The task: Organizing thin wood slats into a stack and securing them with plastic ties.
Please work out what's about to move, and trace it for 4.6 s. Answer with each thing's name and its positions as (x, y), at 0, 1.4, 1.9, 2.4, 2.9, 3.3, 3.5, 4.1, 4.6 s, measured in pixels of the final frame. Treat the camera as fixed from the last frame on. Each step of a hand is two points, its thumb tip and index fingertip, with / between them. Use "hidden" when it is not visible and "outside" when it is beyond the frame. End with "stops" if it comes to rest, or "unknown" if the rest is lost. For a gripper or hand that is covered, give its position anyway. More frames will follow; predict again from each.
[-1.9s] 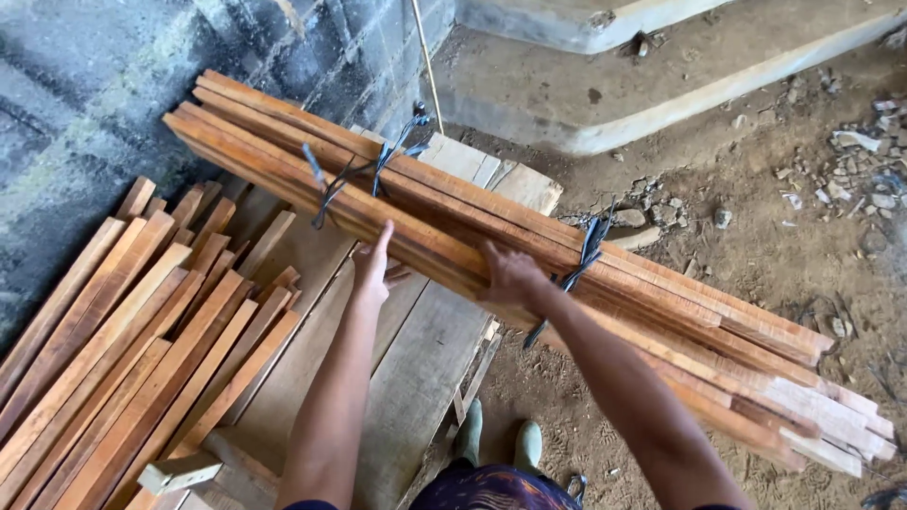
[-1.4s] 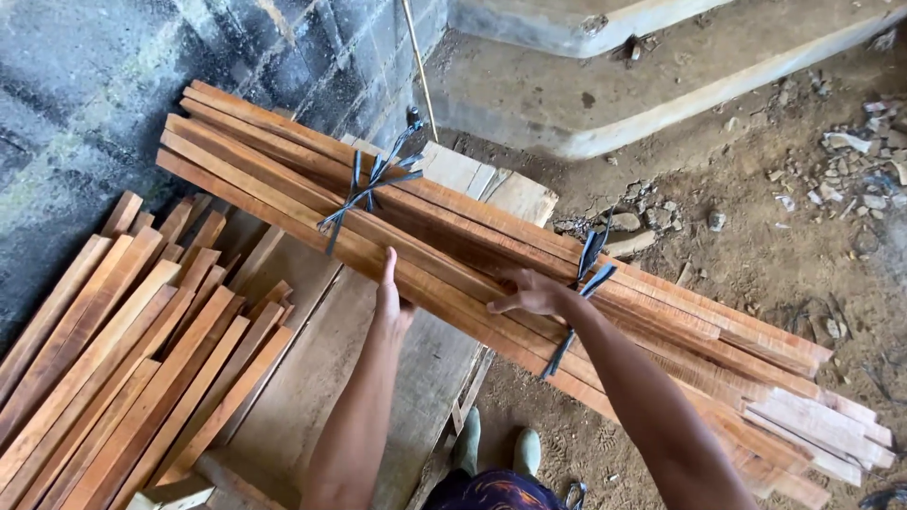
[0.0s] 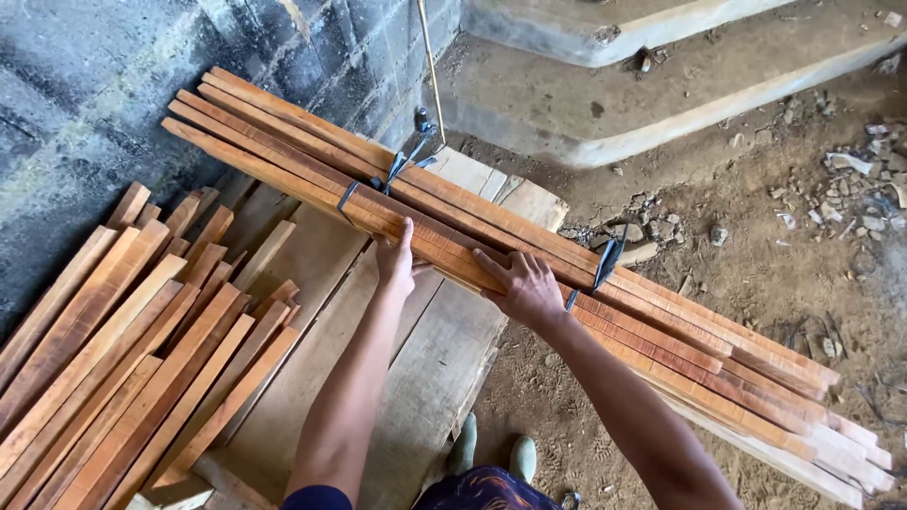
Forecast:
tied bundle of wood slats: (453, 252) (463, 263) (465, 252) (466, 258) (462, 246) (458, 251) (461, 260) (466, 243) (342, 87)
left hand: (407, 211)/(383, 231) (471, 247)/(444, 208) (522, 249)/(517, 213) (511, 236)/(507, 206) (517, 238)/(472, 269) (512, 253)/(444, 260) (484, 238)/(431, 214) (483, 274)/(478, 233) (436, 312)/(430, 271)
right hand: (481, 291)/(475, 251) (525, 285)/(557, 239) (548, 265)/(585, 249) (565, 261)/(592, 255) (581, 251)/(605, 287) (569, 266)/(592, 248) (522, 290)/(549, 237) (500, 303)/(539, 237) (466, 313)/(498, 254)

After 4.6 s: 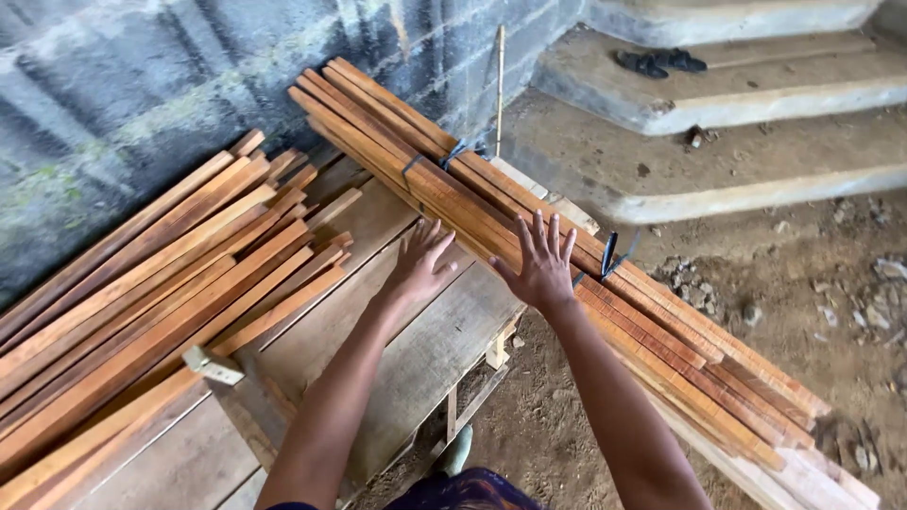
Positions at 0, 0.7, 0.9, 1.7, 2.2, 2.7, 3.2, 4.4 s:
pale wood slat with a knot: (156, 394) (156, 394) (156, 394) (156, 394) (156, 394) (156, 394) (126, 431) (103, 424)
left hand: (455, 266)/(455, 232) (359, 380)/(330, 333) (290, 451)/(251, 407) outside outside outside outside outside
right hand: (486, 256)/(518, 217) (400, 380)/(434, 317) (335, 433)/(368, 356) outside outside/(8, 494) (75, 473)/(60, 428) (131, 415)/(115, 392) (70, 400)/(40, 399)

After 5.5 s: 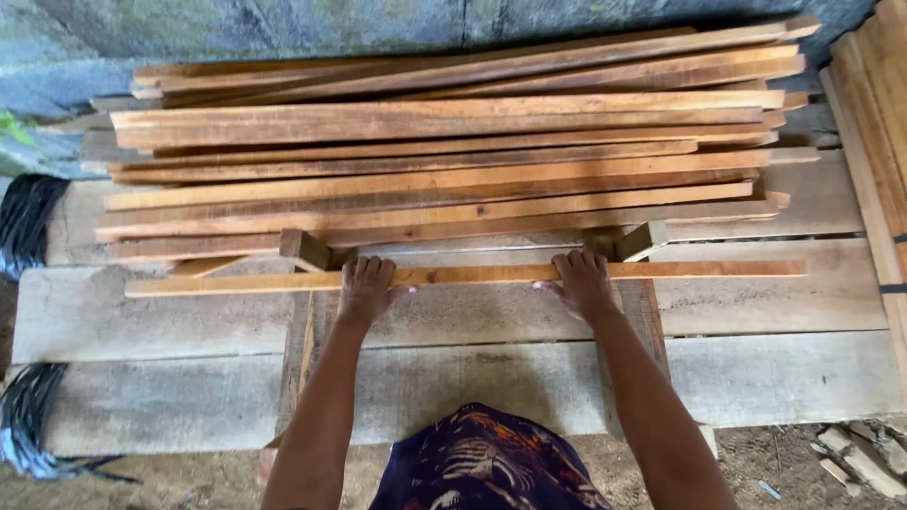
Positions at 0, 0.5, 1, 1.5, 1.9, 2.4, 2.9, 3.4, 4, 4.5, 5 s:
wood slat with a dark patch: (456, 140) (456, 140) (456, 140) (456, 140) (456, 140) (456, 140) (456, 140) (456, 140) (448, 152) (455, 149) (448, 123)
left hand: (404, 290)/(389, 272) (403, 285)/(387, 274) (402, 299)/(388, 278) (454, 267)/(443, 273) (386, 267)/(376, 281) (395, 266)/(383, 281) (392, 264)/(381, 279) (396, 264)/(385, 256) (357, 160)/(356, 151) (364, 164)/(350, 149) (345, 134)/(326, 112)
right hand: (542, 285)/(557, 265) (545, 283)/(556, 267) (536, 294)/(550, 272) (471, 284)/(487, 271) (551, 255)/(566, 274) (556, 259)/(564, 267) (558, 245)/(559, 257) (550, 246)/(555, 256) (556, 144)/(555, 133) (554, 139)/(558, 130) (566, 134)/(585, 94)

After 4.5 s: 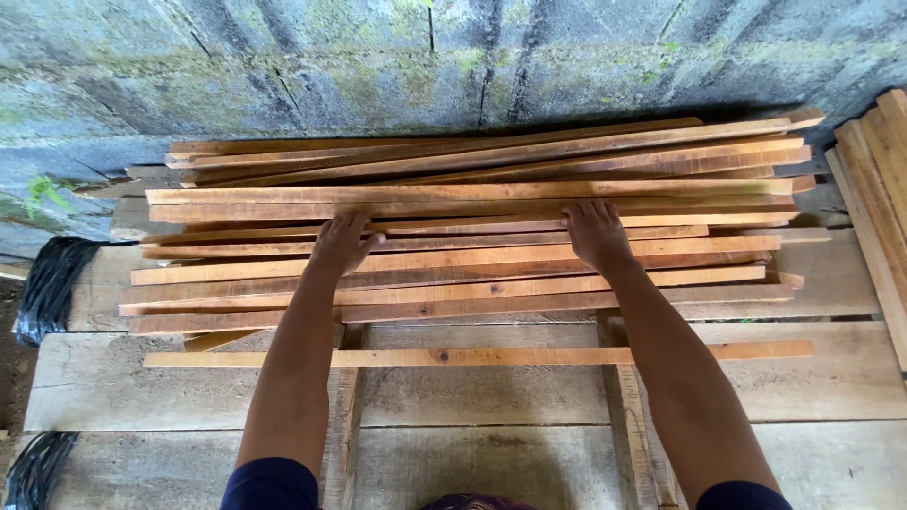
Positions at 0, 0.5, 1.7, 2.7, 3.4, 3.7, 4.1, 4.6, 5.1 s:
wood slat with a dark patch: (468, 224) (464, 209) (477, 362) (471, 369) (474, 359) (474, 359) (473, 361) stops
left hand: (380, 237)/(367, 222) (366, 216)/(348, 196) (379, 373)/(356, 351) (390, 380)/(381, 356) (458, 371)/(455, 351) (408, 369)/(402, 346) (389, 375)/(382, 352) (425, 353)/(401, 371) (412, 343)/(397, 360)
right hand: (565, 220)/(568, 212) (579, 223)/(597, 188) (587, 374)/(607, 343) (572, 381)/(577, 355) (486, 375)/(490, 353) (547, 374)/(551, 351) (564, 376)/(579, 353) (558, 376)/(578, 360) (508, 364)/(540, 369)

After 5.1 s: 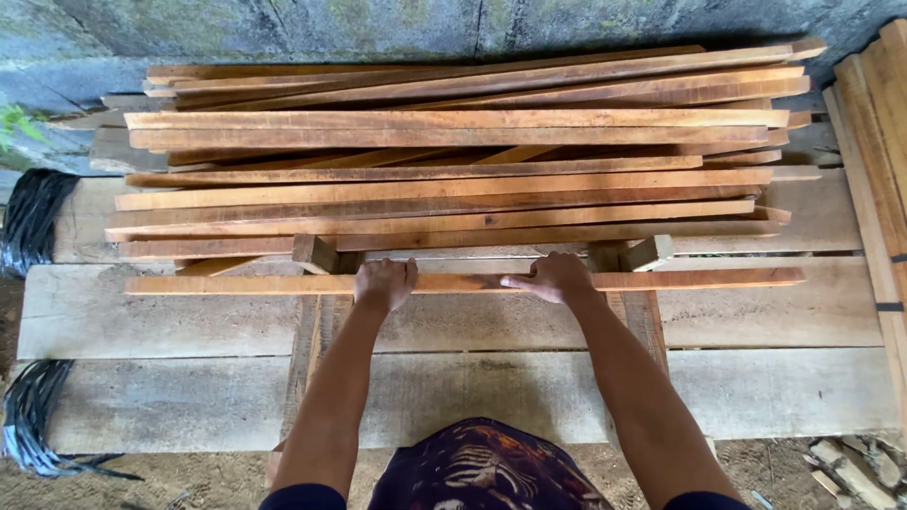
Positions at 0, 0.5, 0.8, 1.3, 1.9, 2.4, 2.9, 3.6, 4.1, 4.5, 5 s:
shorter brown wood slat: (415, 170) (415, 170) (415, 170) (423, 175) (450, 177) (446, 153) (434, 178) stops
light orange wood slat: (444, 187) (444, 187) (444, 187) (444, 187) (444, 187) (444, 187) (453, 189) (467, 217) (478, 277) (468, 317) (471, 321)
left hand: (412, 265)/(397, 284) (409, 266)/(404, 273) (397, 219)/(391, 227) (375, 188)/(357, 173) (370, 193)/(355, 166) (387, 177)/(372, 172) (382, 206)/(369, 185) (388, 236)/(360, 210) (403, 296)/(374, 269) (396, 331)/(379, 311) (390, 332)/(388, 311)
right hand: (507, 284)/(538, 291) (519, 257)/(536, 273) (537, 212)/(545, 209) (534, 185)/(546, 156) (545, 185)/(554, 161) (546, 180)/(553, 165) (549, 198)/(557, 177) (562, 230)/(587, 203) (574, 278)/(584, 257) (552, 327)/(560, 306) (548, 332)/(555, 311)

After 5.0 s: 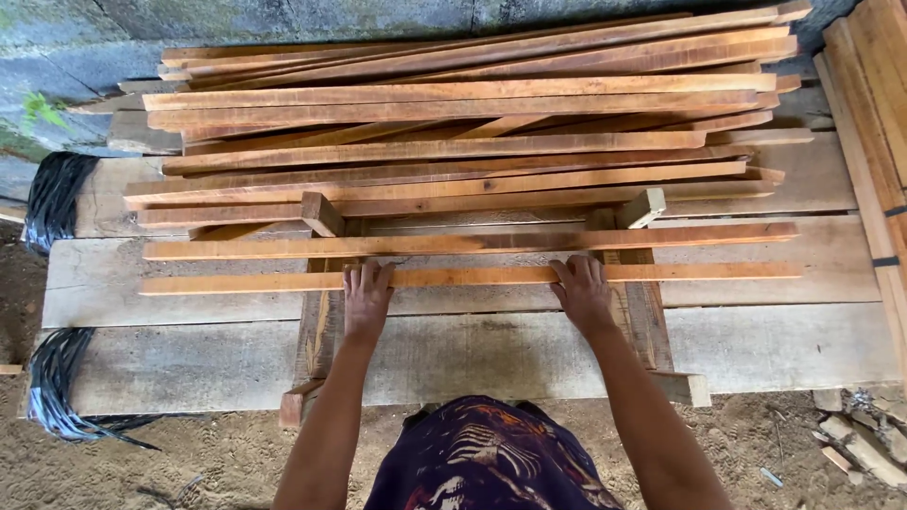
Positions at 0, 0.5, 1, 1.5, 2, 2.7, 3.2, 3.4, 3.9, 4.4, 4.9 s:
light orange wood slat: (472, 276) (467, 278) (467, 270) (465, 262) stops
left hand: (394, 290)/(392, 267) (394, 280)/(391, 270) (387, 281)/(390, 274) (387, 272)/(389, 267) (449, 264)/(458, 263) (374, 273)/(371, 264) (393, 253)/(392, 239) (392, 256)/(391, 241) (385, 216)/(386, 212) (383, 187)/(379, 161) (374, 197)/(369, 173)
right hand: (546, 284)/(554, 264) (553, 273)/(553, 268) (553, 276)/(554, 271) (548, 264)/(550, 259) (479, 263)/(472, 263) (578, 269)/(586, 257) (561, 250)/(567, 232) (563, 253)/(570, 236) (544, 209)/(543, 203) (529, 186)/(543, 167) (546, 175)/(551, 147)

